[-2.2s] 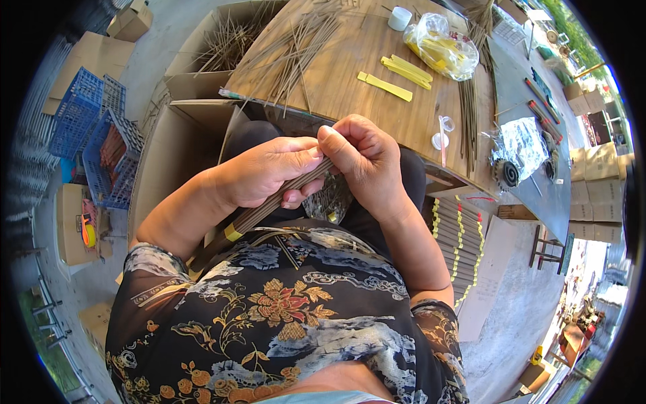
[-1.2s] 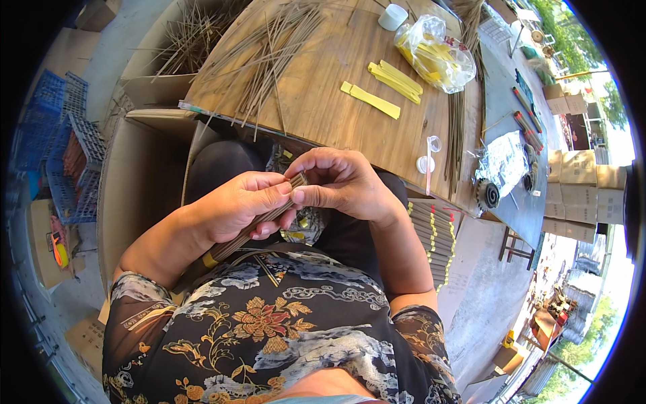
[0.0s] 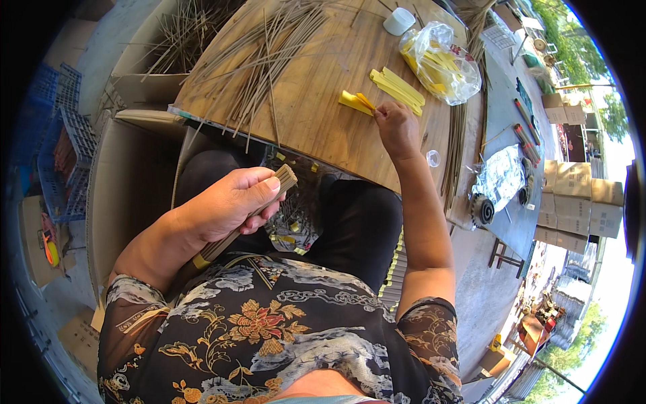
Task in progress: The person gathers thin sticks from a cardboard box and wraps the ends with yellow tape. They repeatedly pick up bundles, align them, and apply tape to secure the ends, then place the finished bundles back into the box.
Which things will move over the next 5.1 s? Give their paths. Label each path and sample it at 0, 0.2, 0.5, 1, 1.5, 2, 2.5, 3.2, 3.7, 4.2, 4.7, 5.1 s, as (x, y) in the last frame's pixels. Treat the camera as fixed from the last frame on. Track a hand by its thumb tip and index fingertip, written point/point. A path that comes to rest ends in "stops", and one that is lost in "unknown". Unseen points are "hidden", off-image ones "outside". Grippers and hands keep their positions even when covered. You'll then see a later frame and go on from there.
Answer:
bundle of thin brown sticks: (224, 242) (224, 247) (211, 251) (213, 290) (267, 226) (273, 224) (277, 225) (283, 226) (291, 228) (312, 251) (323, 277) (320, 269)
yellow paper strip: (365, 102) (374, 96) (342, 150) (275, 230) (275, 247) (276, 235) (277, 233) (282, 232) (300, 231) (278, 225) (303, 259) (298, 254)
left hand: (281, 181)/(281, 201) (281, 182)/(281, 201) (259, 168)/(280, 166) (254, 214)/(275, 225) (264, 247)/(282, 226) (270, 246)/(286, 222) (269, 247)/(294, 229) (273, 240)/(293, 243) (283, 251)/(289, 207) (303, 268)/(313, 217) (317, 293)/(306, 210) (313, 284)/(300, 200)
right hand: (377, 112)/(379, 112) (378, 109)/(379, 110) (349, 148)/(345, 147) (290, 236)/(276, 222) (290, 264)/(284, 258) (281, 250)/(282, 248) (283, 248)/(283, 247) (285, 249)/(288, 246) (297, 253)/(301, 242) (315, 274)/(304, 251) (319, 294)/(314, 268) (313, 298)/(323, 237)

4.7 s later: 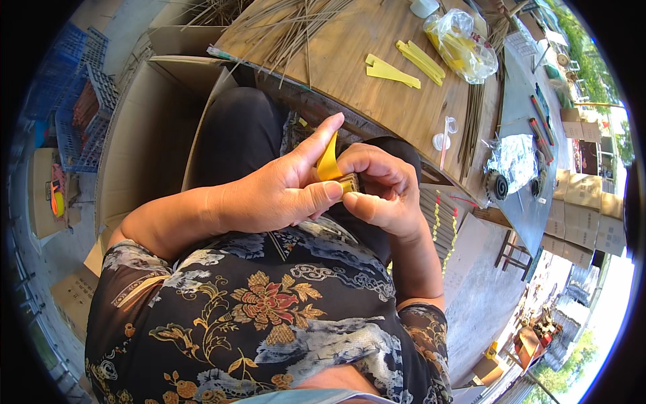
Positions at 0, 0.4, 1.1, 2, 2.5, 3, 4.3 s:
bundle of thin brown sticks: (348, 183) (346, 171) (340, 161) (339, 159) (329, 136) (343, 153) (346, 173)
yellow paper strip: (329, 164) (325, 154) (334, 164) (333, 164) (336, 142) (319, 134) (344, 177)
left hand: (342, 189)/(336, 123) (341, 174)/(332, 110) (337, 164)/(325, 101) (334, 158)/(334, 121) (329, 145)/(314, 97) (336, 162)/(318, 98) (345, 175)/(333, 124)
right hand: (342, 201)/(340, 173) (337, 199)/(352, 138) (331, 191)/(336, 154) (331, 188)/(349, 187) (332, 167)/(343, 155) (349, 171)/(336, 147) (335, 206)/(353, 197)

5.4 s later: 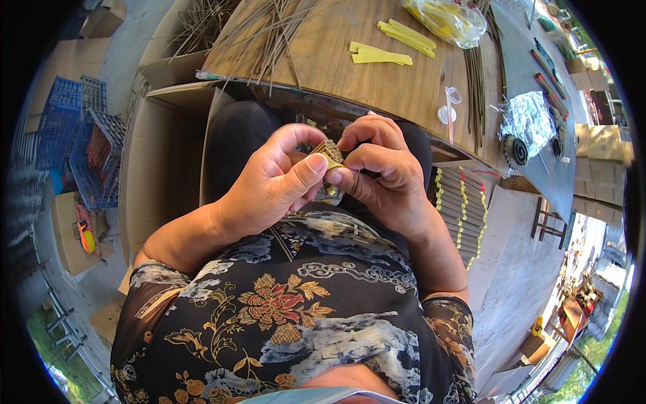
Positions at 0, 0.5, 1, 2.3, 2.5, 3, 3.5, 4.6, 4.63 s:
bundle of thin brown sticks: (328, 154) (331, 154) (333, 149) (331, 217) (329, 218) (307, 211) (302, 219) (317, 212) (317, 212)
yellow paper strip: (332, 164) (341, 143) (309, 116) (342, 192) (346, 189) (354, 217) (349, 232) (331, 193) (332, 194)
left hand: (321, 155)/(327, 137) (324, 155)/(336, 166) (326, 164)/(333, 126) (343, 202)/(350, 140) (341, 203)/(352, 141) (332, 180)/(358, 148) (340, 187)/(368, 161) (318, 177)/(347, 172) (320, 179)/(349, 175)
right hand: (332, 184)/(353, 170) (334, 169)/(361, 153) (333, 174)/(331, 160) (355, 212)/(345, 192) (357, 209)/(346, 191) (359, 208)/(343, 199) (351, 211)/(348, 212) (340, 215)/(357, 190) (340, 218)/(359, 192)

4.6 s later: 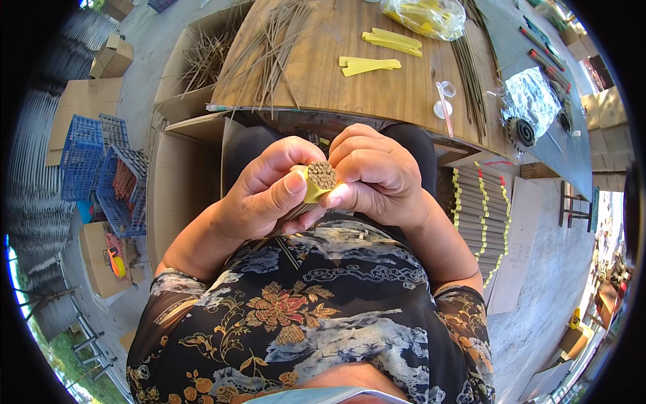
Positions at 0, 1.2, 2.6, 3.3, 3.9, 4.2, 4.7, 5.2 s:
bundle of thin brown sticks: (301, 207) (394, 185) (354, 135) (333, 139) (331, 132) (331, 133) (333, 132) (337, 124)
yellow paper strip: (312, 190) (377, 182) (369, 63) (338, 56) (326, 56) (328, 59) (329, 60) (335, 55)
pale pink glue spatula: (444, 109) (444, 109) (389, 104) (349, 85) (352, 95) (351, 98) (354, 103) (397, 99)
left hand: (293, 175)/(325, 171) (388, 190)/(393, 191) (342, 53)/(373, 54) (310, 49)/(352, 46) (302, 47)/(347, 43) (306, 50)/(354, 52) (305, 50)/(357, 56) (309, 43)/(356, 53)
right hand: (324, 212)/(341, 187) (376, 226)/(391, 161) (409, 138)/(401, 126) (372, 135)/(377, 105) (384, 135)/(376, 110) (388, 129)/(375, 111) (392, 137)/(380, 118) (426, 131)/(421, 111)

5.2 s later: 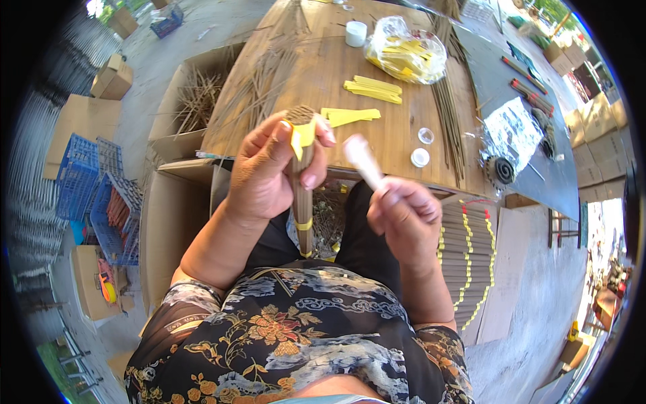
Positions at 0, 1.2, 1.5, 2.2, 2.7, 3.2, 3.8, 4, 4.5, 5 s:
bundle of thin brown sticks: (303, 202) (300, 233) (298, 230) (286, 231) (269, 171) (257, 163) (257, 148) (247, 153) (284, 165) (491, 248)
yellow paper strip: (302, 135) (327, 186) (321, 196) (310, 180) (220, 63) (188, 64) (190, 53) (191, 48) (194, 31) (543, 223)
pale pink glue spatula: (365, 165) (422, 155) stops
left hand: (277, 126)/(322, 130) (315, 188)/(346, 182) (296, 190)/(344, 191) (282, 161)/(335, 166) (199, 68)/(239, 63) (173, 55)/(198, 57) (165, 60)/(182, 66) (159, 62)/(178, 68) (168, 27)/(216, 20) (287, 83)/(297, 77)
right hand: (393, 193)/(388, 175) (319, 207)/(312, 155) (323, 207)/(309, 161) (322, 181)/(305, 127) (324, 195)/(318, 138) (310, 224)/(306, 232) (318, 233)/(312, 224) (315, 234)/(321, 241) (326, 255)/(327, 238) (452, 263)/(453, 258)

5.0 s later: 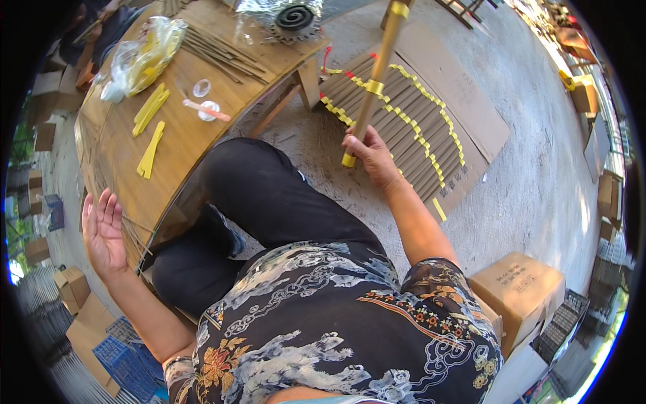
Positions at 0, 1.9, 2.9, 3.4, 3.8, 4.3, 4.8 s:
right hand: (350, 141)/(351, 135) (127, 337)/(135, 345) (145, 312)/(151, 312) (163, 305)/(168, 303) (170, 305)/(175, 302) stops

